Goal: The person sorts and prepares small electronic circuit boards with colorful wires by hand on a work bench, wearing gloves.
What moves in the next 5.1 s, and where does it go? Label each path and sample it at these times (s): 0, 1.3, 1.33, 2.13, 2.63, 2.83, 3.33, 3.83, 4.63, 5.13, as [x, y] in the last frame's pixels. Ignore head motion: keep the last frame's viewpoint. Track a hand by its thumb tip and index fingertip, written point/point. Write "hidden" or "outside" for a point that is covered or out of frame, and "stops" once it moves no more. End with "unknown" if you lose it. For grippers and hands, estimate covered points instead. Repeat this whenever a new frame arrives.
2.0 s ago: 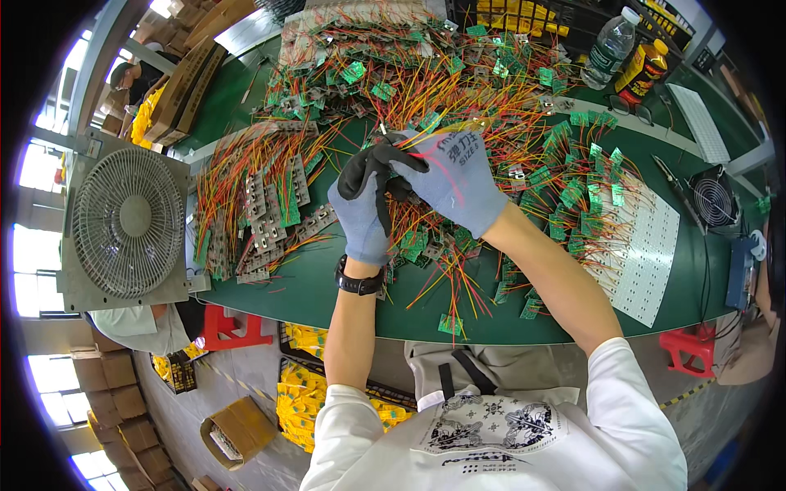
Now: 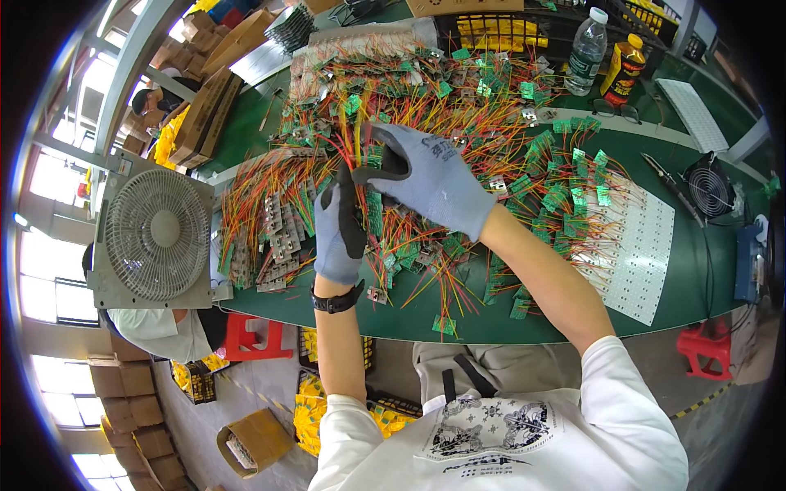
green circuit board strip with wires: [306, 215] [306, 215] [306, 215] [306, 215] [306, 215] [306, 215] [306, 215] [306, 215] [310, 217] [331, 211]
left hand: [357, 184]/[362, 164] [358, 183]/[360, 178] [353, 182]/[357, 178] [360, 186]/[365, 181] [358, 185]/[362, 180] [354, 188]/[362, 184] [370, 187]/[370, 175] [308, 235]/[318, 231] [311, 231]/[305, 232] [307, 239]/[315, 234]
right hand: [367, 173]/[378, 140] [395, 149]/[425, 133] [394, 152]/[425, 137] [381, 185]/[392, 167] [396, 152]/[421, 138] [383, 184]/[404, 168] [384, 195]/[381, 164] [382, 157]/[394, 147] [361, 198]/[373, 186] [362, 174]/[365, 184]

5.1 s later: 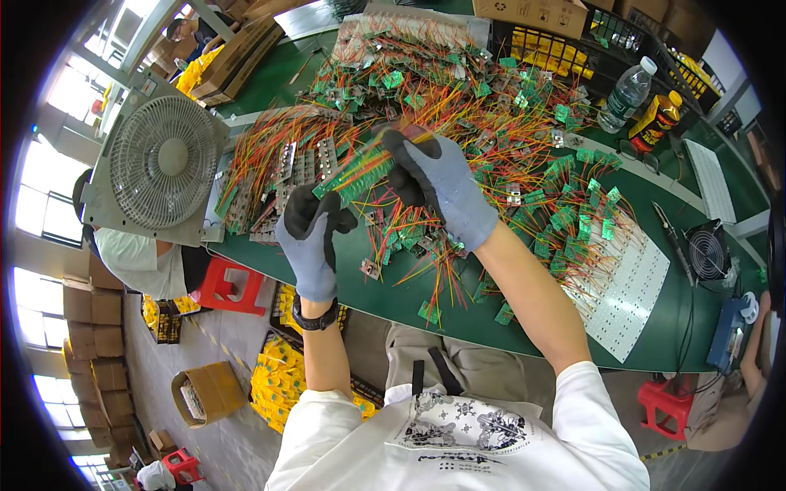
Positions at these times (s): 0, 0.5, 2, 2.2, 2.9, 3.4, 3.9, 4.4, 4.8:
green circuit board strip with wires: [356, 172] [373, 166] [366, 176] [370, 176] [400, 174] hidden hidden hidden hidden
green circuit board strip with wires: [327, 160] [327, 160] [327, 160] [327, 160] [327, 160] [327, 160] [313, 154] [390, 148] [391, 156]
left hand: [319, 198]/[326, 195] [387, 172]/[379, 153] [342, 165]/[377, 151] [351, 165]/[364, 145] [389, 174]/[394, 161] [344, 176]/[330, 149] [313, 162]/[301, 150] [358, 155]/[355, 140] [364, 154]/[368, 143]
right hand: [389, 147]/[388, 158] [399, 164]/[406, 147] [385, 181]/[399, 166] [392, 175]/[400, 163] [403, 162]/[422, 167] [420, 139]/[436, 117] [406, 141]/[421, 140] [412, 137]/[412, 142] [407, 146]/[430, 153]

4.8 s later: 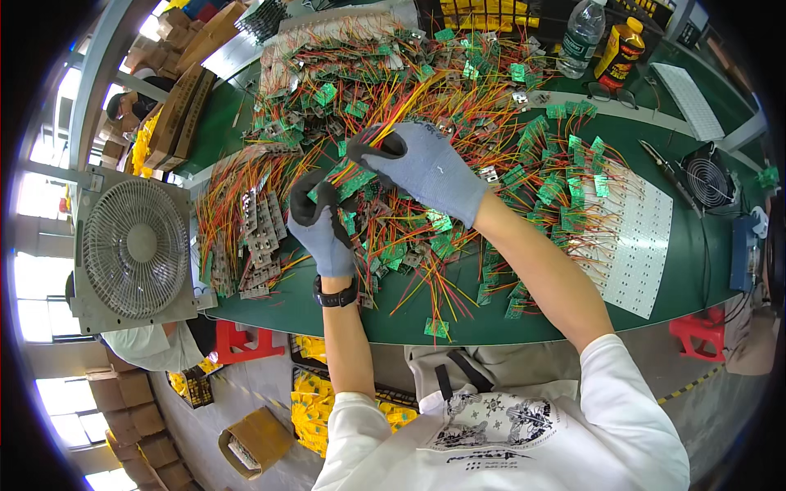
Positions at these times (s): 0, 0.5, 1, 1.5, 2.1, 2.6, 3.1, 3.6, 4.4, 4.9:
green circuit board strip with wires: hidden hidden hidden hidden [259, 218] [244, 217] [265, 163] [344, 185] [349, 182] [342, 177]
left hand: [319, 184]/[320, 171] [341, 187]/[338, 177] [344, 188]/[338, 174] [318, 189]/[328, 172] [335, 195]/[330, 177] [253, 220]/[232, 211] [244, 210]/[235, 201] [346, 180]/[343, 169] [334, 194]/[338, 184] [308, 192]/[324, 183]
right hand: [358, 164]/[388, 162] [354, 188]/[376, 163] [357, 192]/[368, 174] [345, 185]/[367, 151] [356, 205]/[353, 170] [341, 182]/[361, 153] [344, 178]/[364, 173] [362, 173]/[380, 151] [353, 188]/[367, 175] [361, 154]/[374, 137]

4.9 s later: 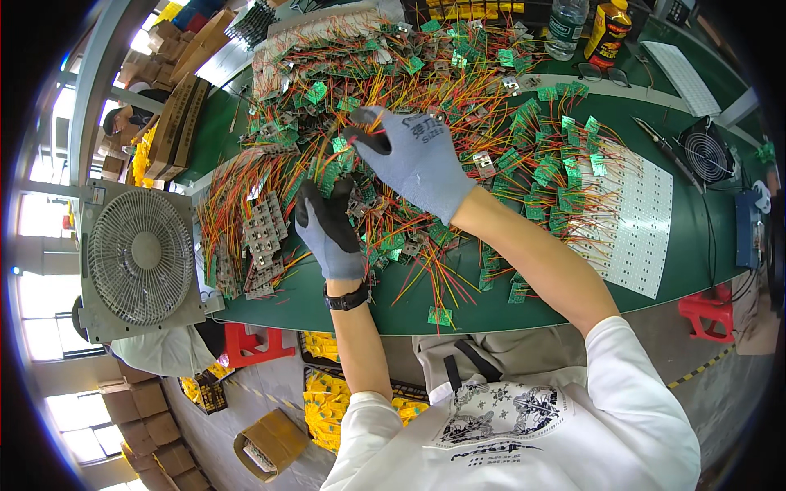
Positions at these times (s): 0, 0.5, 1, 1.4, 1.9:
green circuit board strip with wires: hidden hidden [251, 245] [246, 232] [221, 224]
left hand: [305, 187]/[321, 178] [314, 196]/[334, 181] [323, 206]/[302, 183] [266, 247]/[249, 228] [233, 252]/[216, 243]
right hand: [354, 145]/[366, 128] [337, 195]/[355, 168] [351, 173]/[371, 133] [335, 171]/[356, 148] [332, 202]/[348, 185]

